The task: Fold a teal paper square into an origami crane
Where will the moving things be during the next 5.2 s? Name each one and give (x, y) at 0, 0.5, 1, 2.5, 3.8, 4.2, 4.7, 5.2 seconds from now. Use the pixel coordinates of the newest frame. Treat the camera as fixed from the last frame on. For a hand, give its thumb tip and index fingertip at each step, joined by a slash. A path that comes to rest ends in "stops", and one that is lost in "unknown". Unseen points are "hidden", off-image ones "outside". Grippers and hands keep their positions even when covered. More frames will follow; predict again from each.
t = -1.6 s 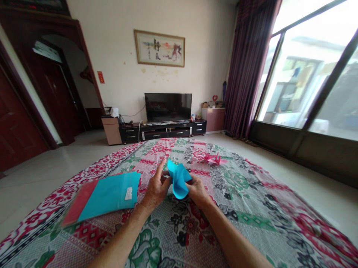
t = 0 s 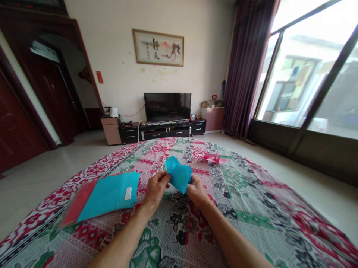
teal paper square: (179, 174) (180, 178) (176, 170) (174, 165) (179, 167) (177, 163) (181, 163) (177, 170)
left hand: (172, 174)/(172, 174) (173, 179)/(176, 179) (169, 175)/(169, 176) (170, 175)/(168, 175) (167, 176)/(169, 177) (168, 175)/(170, 173) (174, 184)/(179, 176) (173, 177)/(176, 175)
right hand: (178, 181)/(176, 179) (178, 181)/(178, 184) (182, 176)/(182, 179) (178, 175)/(177, 175) (183, 176)/(182, 178) (184, 173)/(188, 168) (183, 173)/(185, 170) (181, 178)/(181, 176)

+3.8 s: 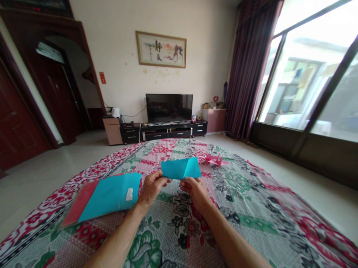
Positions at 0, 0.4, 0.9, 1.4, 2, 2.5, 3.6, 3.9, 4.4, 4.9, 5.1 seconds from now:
teal paper square: (181, 168) (179, 165) (183, 165) (179, 171) (180, 169) (176, 168) (178, 173) (178, 173) (179, 178) stops
left hand: (168, 178)/(170, 179) (170, 177)/(172, 174) (176, 185)/(181, 177) (175, 179)/(178, 177) (171, 175)/(172, 176) (169, 174)/(170, 175) (173, 180)/(173, 183) (176, 179)/(175, 182) (175, 182)/(178, 186) (173, 180)/(173, 186) (173, 180)/(171, 186)
right hand: (184, 178)/(184, 180) (186, 174)/(189, 170) (185, 175)/(186, 171) (183, 180)/(183, 178) (181, 179)/(180, 177) (183, 179)/(184, 177) (180, 181)/(179, 184) (181, 180)/(179, 182) (180, 182)/(178, 183) (180, 184)/(179, 185) (179, 186)/(179, 186)

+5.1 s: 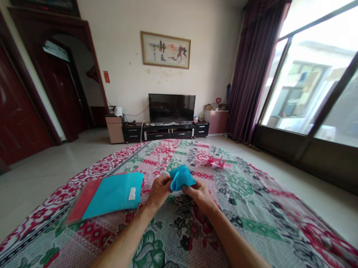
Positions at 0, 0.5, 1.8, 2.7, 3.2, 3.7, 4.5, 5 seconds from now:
left hand: (176, 181)/(174, 187) (175, 179)/(175, 186) (175, 181)/(176, 176) (175, 184)/(179, 183) (176, 175)/(175, 177) (176, 177)/(175, 179) (178, 178)/(176, 184) (179, 180)/(183, 182)
right hand: (182, 187)/(182, 188) (183, 187)/(182, 184) (186, 182)/(184, 186) (187, 178)/(184, 179) (185, 180)/(185, 185) (184, 180)/(183, 184) (186, 178)/(185, 179) (187, 178)/(186, 176)

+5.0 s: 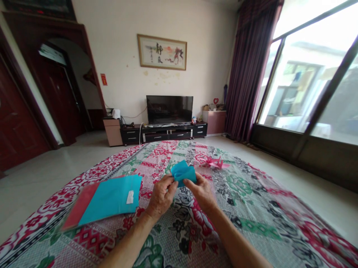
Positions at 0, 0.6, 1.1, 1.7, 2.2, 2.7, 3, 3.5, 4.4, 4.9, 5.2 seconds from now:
teal paper square: (183, 173) (182, 175) (179, 171) (177, 171) (176, 172) (180, 171) (181, 172) (179, 174) (181, 189) stops
left hand: (177, 182)/(182, 184) (176, 180)/(177, 177) (170, 174)/(174, 179) (170, 177)/(164, 166) (168, 177)/(158, 165) (172, 179)/(162, 166) (173, 179)/(170, 172) (172, 178)/(171, 181) (174, 187)/(180, 180) (174, 183)/(176, 174) (176, 186)/(176, 175)
right hand: (185, 180)/(184, 178) (184, 178)/(185, 173) (185, 178)/(181, 177) (187, 178)/(188, 178) (188, 177)/(191, 179) (181, 180)/(182, 180) (182, 180)/(183, 180) (186, 177)/(187, 176) (187, 180)/(186, 172) (189, 178)/(193, 166) (188, 179)/(195, 164)

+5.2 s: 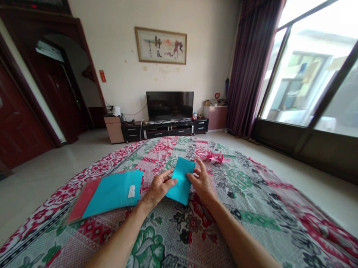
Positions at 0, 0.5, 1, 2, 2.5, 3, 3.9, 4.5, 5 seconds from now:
teal paper square: (181, 181) (176, 186) (183, 184) (182, 185) (180, 185) (183, 181) (184, 176) (181, 171) (179, 180)
left hand: (177, 180)/(176, 170) (173, 182)/(179, 172) (177, 184)/(180, 181) (173, 191)/(174, 174) (159, 194)/(167, 175) (172, 183)/(171, 172) (170, 182)/(168, 165) (171, 183)/(179, 170) (166, 187)/(175, 187)
right hand: (188, 173)/(195, 159) (187, 175)/(187, 166) (192, 179)/(191, 168) (189, 189)/(192, 171) (198, 186)/(196, 172) (191, 183)/(194, 171) (196, 175)/(193, 170) (187, 183)/(186, 183) (196, 174)/(191, 176)

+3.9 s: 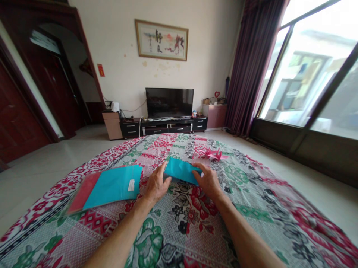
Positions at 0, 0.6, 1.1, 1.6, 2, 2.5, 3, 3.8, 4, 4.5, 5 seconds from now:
teal paper square: (182, 171) (180, 167) (178, 175) (178, 175) (177, 178) (178, 179) (178, 175) (178, 174) (177, 175) stops
left hand: (169, 177)/(168, 161) (170, 178)/(178, 166) (165, 182)/(174, 182) (160, 179)/(168, 178) (161, 180)/(168, 180) (162, 182)/(168, 182) (166, 181)/(169, 181) (166, 175)/(162, 178) (165, 177)/(166, 167) (164, 178)/(167, 180) (165, 178)/(166, 182)
right hand: (194, 171)/(192, 165) (185, 178)/(184, 178) (195, 170)/(190, 172) (201, 175)/(192, 172) (199, 178)/(187, 162) (197, 186)/(190, 185) (193, 180)/(189, 182) (191, 173)/(193, 178) (190, 173)/(190, 169) (189, 174)/(188, 172) (189, 175)/(187, 175)

